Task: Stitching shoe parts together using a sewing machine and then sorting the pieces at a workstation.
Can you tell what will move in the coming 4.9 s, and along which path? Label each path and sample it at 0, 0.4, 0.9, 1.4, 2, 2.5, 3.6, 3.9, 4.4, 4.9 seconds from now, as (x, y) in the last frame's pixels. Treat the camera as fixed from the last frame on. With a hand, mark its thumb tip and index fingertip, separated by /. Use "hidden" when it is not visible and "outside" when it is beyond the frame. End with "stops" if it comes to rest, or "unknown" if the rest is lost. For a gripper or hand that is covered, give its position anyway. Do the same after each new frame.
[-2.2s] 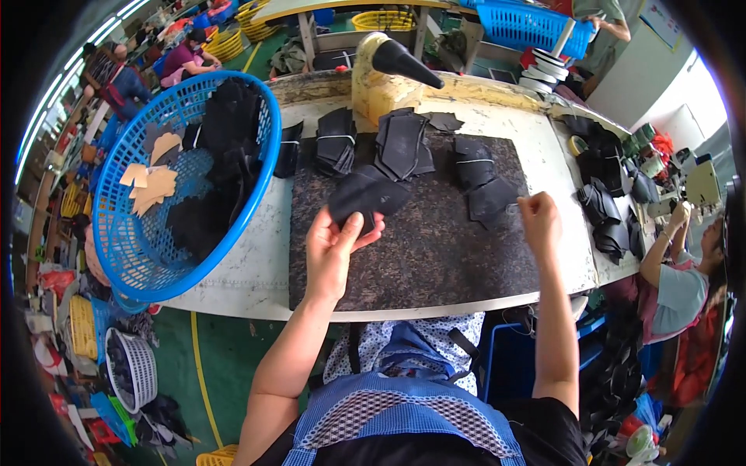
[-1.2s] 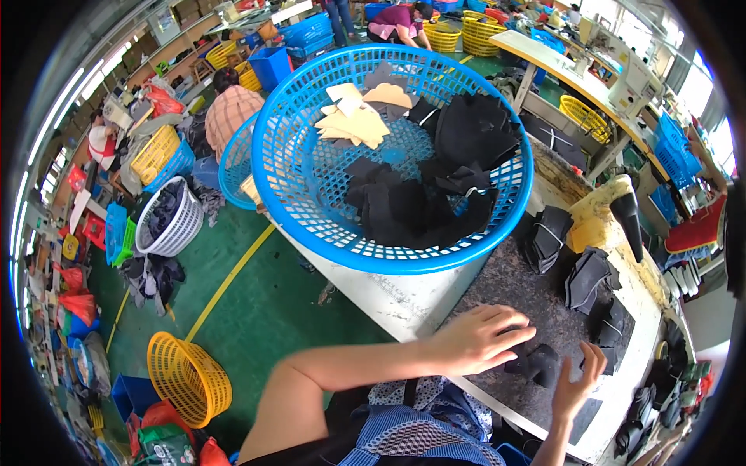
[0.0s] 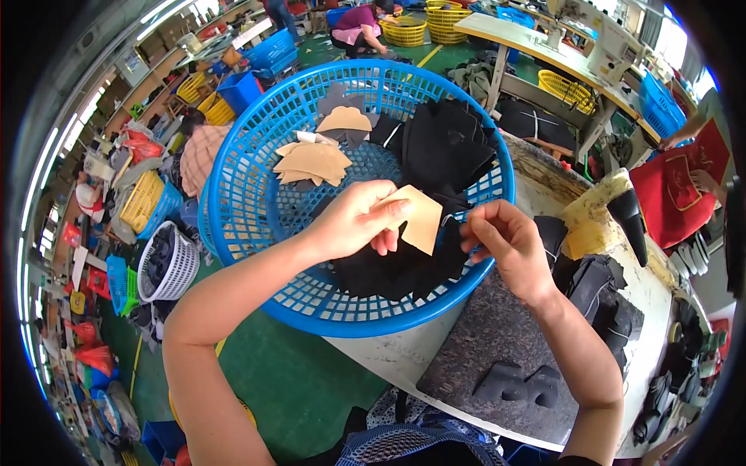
small tan angular piece: (416, 217) (523, 211) (624, 320) (632, 375) (630, 386) (628, 399) stops
fanned bunch of white pieces: (312, 139) (314, 136) (313, 131) (320, 130) (390, 110) (589, 335) (610, 386) (568, 357) (592, 371) (577, 365)
bunch of grey tan-backed pieces: (312, 164) (325, 162) (334, 147) (330, 143) (418, 175) (576, 368) (606, 409) (612, 416) stops
white angular piece: hidden hidden hidden hidden hidden hidden (644, 364) (608, 366) stops
left hand: (410, 201)/(400, 222) (300, 172)/(316, 140) (327, 184)/(323, 128) (319, 166)/(313, 131) (375, 158)/(395, 131) (569, 332)/(573, 313) (600, 368)/(605, 353) (551, 331)/(555, 313) (573, 357)/(588, 343) (566, 366)/(577, 337)
right hand: (469, 222)/(463, 223) (541, 210)/(534, 219) (632, 327)/(627, 323) (638, 383)/(634, 386) (624, 371)/(645, 351) (567, 369)/(607, 352) (637, 381)/(643, 369) (615, 373)/(616, 361) (578, 377)/(612, 357) (582, 382)/(608, 351)

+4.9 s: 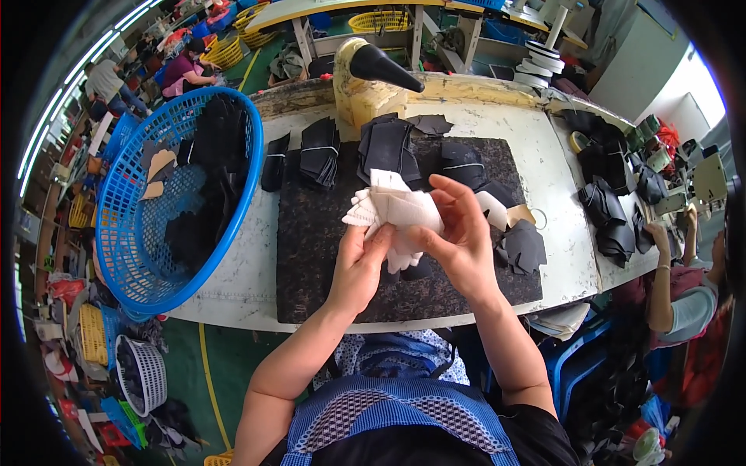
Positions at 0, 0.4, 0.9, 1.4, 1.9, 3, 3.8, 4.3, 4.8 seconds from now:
fanned bunch of white pieces: (382, 216) (384, 205) (378, 212) (356, 210) (173, 208) (147, 252) stops
small bunch of white notched pieces: (414, 214) (437, 224) (424, 221) (438, 223) (478, 240) stops
small stack of cream pieces: (153, 190) (153, 190) (153, 190) (153, 190) (153, 190) (167, 172) (152, 167) (119, 164) (452, 186)
bunch of grey notched pieces: (154, 154) (154, 154) (154, 154) (154, 154) (154, 154) (177, 168) (169, 170) (117, 139) (454, 146)
tan scalloped curved piece: (161, 162) (161, 162) (161, 162) (161, 162) (161, 162) (176, 159) (164, 151) (139, 147) (488, 181)
left hand: (388, 226)/(388, 196) (374, 218)/(382, 193) (379, 233)/(389, 206) (355, 222)/(344, 187) (198, 202)/(187, 170) (165, 169)/(162, 172) (146, 169)/(148, 169) (110, 172)/(115, 168) (457, 187)/(455, 179)
right hand: (413, 229)/(429, 184) (452, 222)/(421, 200) (412, 227)/(409, 206) (452, 236)/(431, 195) (503, 235)/(506, 212) (478, 216)/(479, 210) (492, 252)/(490, 250) (523, 246)/(523, 240) (482, 183)/(482, 166)

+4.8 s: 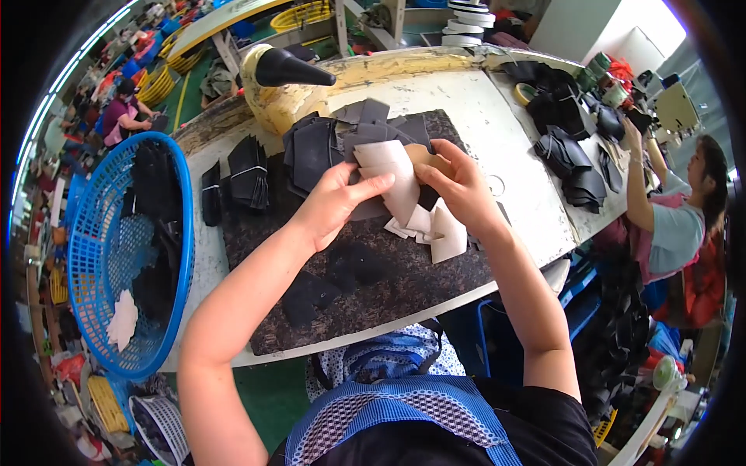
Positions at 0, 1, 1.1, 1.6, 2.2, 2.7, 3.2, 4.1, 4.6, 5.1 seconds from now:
small stack of cream pieces: (389, 175) (463, 167) (460, 159) (449, 174) stops
bunch of grey notched pieces: (379, 134) (385, 173) (391, 170) (356, 168) (391, 174) (407, 196) (399, 202) (384, 213) stops
tan scalloped curved piece: (427, 161) (378, 167) (382, 167) (366, 192) (377, 211) (376, 212) (384, 173) (140, 322) stops
left hand: (391, 177)/(391, 166) (332, 178)/(333, 185) (336, 179)/(336, 185) (334, 194)/(335, 199) (341, 191)/(345, 194) (395, 219)/(391, 177) (397, 170)/(397, 167) (132, 275)/(127, 258) (324, 308)/(319, 289) (315, 307)/(299, 264)
right hand: (420, 166)/(418, 145) (443, 172)/(452, 143) (453, 162)/(465, 131) (393, 198)/(377, 169) (433, 189)/(428, 181) (417, 190)/(413, 185) (422, 174)/(436, 141) (421, 275)/(394, 234) (337, 292)/(337, 285) (416, 366)/(425, 362)

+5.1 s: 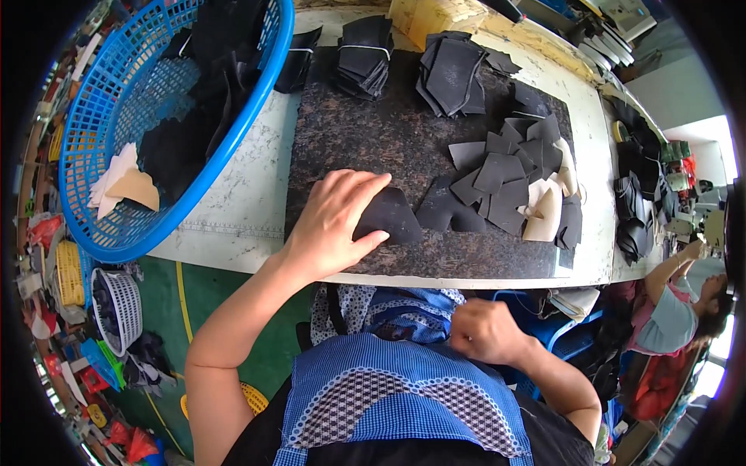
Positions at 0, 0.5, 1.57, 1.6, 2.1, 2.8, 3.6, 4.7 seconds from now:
black notched shoe upper: (386, 216) (342, 181) stops
black notched shoe upper: (449, 206) (449, 206) (449, 206) (449, 206) (449, 206) (421, 237) stops
single grey notched piece: hidden hidden (505, 174) (501, 176) (467, 187) (415, 287) (419, 327) (430, 241)
left hand: (377, 233)/(387, 178) (431, 240)/(446, 215) (487, 200)/(484, 181) (492, 194)/(484, 186) (458, 209)/(449, 206) (401, 303)/(400, 289) (403, 337)/(399, 326) (424, 305)/(439, 245)
right hand: (454, 334)/(466, 332) (493, 227)/(502, 201) (513, 209)/(537, 168) (507, 217)/(532, 170) (477, 238)/(490, 235) (457, 248)/(453, 240) (454, 332)/(456, 322) (541, 220)/(561, 228)

